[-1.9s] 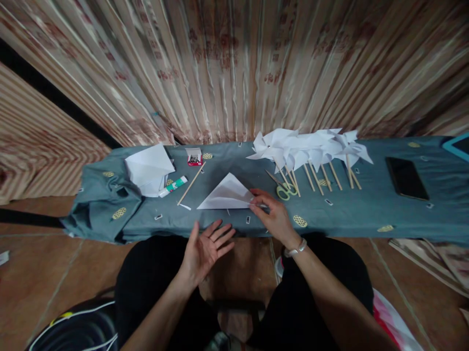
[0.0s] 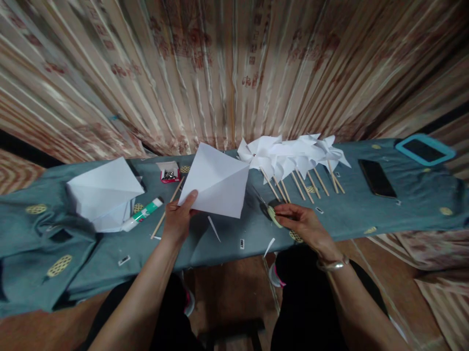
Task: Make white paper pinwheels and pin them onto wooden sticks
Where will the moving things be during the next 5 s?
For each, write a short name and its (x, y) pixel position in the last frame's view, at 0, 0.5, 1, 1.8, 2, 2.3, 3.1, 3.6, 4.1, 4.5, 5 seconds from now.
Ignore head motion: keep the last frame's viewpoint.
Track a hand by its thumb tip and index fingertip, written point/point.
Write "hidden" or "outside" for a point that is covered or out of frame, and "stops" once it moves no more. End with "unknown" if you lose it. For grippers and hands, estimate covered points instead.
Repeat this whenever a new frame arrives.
white creased paper square: (215, 181) (196, 159) (202, 159) (211, 165) (211, 164) (211, 165) (211, 165) (211, 165) (221, 171) stops
green-handled scissors: (269, 210) (257, 202) (243, 212) (245, 214) (245, 214) (245, 214) (245, 215) (245, 215) (247, 212) stops
left hand: (199, 192)/(197, 193) (179, 171)/(179, 173) (185, 171)/(185, 173) (195, 175)/(196, 178) (194, 176)/(195, 180) (194, 176)/(195, 179) (193, 175)/(195, 179) (195, 177)/(195, 180) (204, 181)/(205, 187) stops
right hand: (273, 217)/(273, 212) (263, 206)/(254, 208) (240, 223)/(230, 213) (240, 221)/(232, 212) (241, 223)/(232, 212) (240, 225)/(232, 215) (239, 224)/(233, 215) (239, 224)/(233, 215) (241, 217)/(238, 222) stops

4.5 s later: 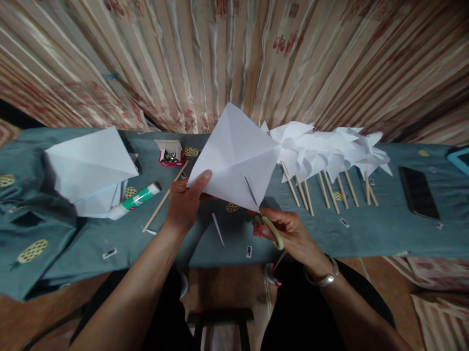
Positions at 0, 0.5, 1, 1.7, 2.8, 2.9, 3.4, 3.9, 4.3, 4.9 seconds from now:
white creased paper square: (234, 160) (234, 160) (239, 165) (240, 166) (216, 156) (224, 168) (252, 213) (242, 184) (202, 162) (207, 161)
green-handled scissors: (262, 216) (261, 215) (263, 216) (263, 217) (287, 225) (314, 202) (293, 197) (278, 185) (256, 218) (240, 237)
left hand: (213, 171)/(214, 178) (213, 172)/(214, 179) (219, 176)/(218, 184) (221, 178)/(218, 184) (196, 167)/(193, 175) (202, 175)/(199, 181) (227, 190)/(227, 192) (258, 214)/(256, 196) (214, 180)/(204, 171) (219, 181)/(210, 172)
right hand: (256, 228)/(254, 231) (254, 228)/(253, 227) (255, 227)/(249, 215) (254, 229)/(248, 214) (294, 242)/(271, 228) (312, 214)/(294, 200) (275, 210)/(279, 199) (260, 194)/(268, 181) (243, 226)/(242, 217) (232, 252)/(227, 242)

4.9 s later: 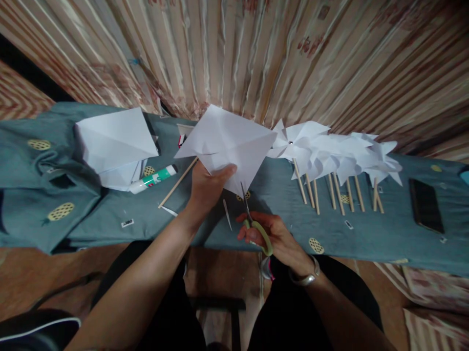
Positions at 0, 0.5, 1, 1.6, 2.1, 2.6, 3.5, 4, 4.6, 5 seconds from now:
white creased paper square: (226, 146) (227, 148) (229, 148) (227, 148) (225, 148) (236, 156) (239, 159) (239, 162) stops
green-handled scissors: (251, 220) (251, 221) (250, 219) (250, 219) (250, 217) (252, 216) (253, 213) stops
left hand: (236, 167)/(227, 157) (237, 168)/(229, 160) (237, 170)/(231, 164) (236, 169)/(228, 161) (231, 167)/(225, 161) (237, 176)/(230, 167) (239, 180)/(233, 173) (240, 182)/(235, 177) stops
right hand: (243, 230)/(236, 225) (241, 229)/(236, 225) (240, 228)/(235, 224) (241, 229)/(236, 224) (239, 229)/(237, 221) (241, 227)/(237, 221) (242, 225)/(242, 223) (241, 223)/(245, 226) stops

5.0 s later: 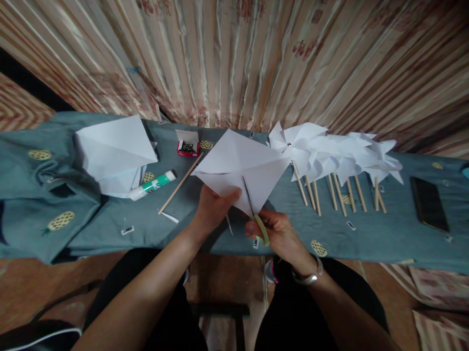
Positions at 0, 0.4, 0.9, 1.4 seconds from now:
white creased paper square: (239, 169) (238, 170) (213, 157) (250, 200)
green-handled scissors: (254, 214) (254, 215) (290, 221) (290, 189)
left hand: (240, 190)/(236, 184) (241, 190)/(234, 182) (216, 176)/(208, 165) (239, 217)/(239, 208)
right hand: (242, 227)/(249, 229) (241, 225)/(247, 228) (288, 230)/(276, 228) (276, 203)/(277, 197)

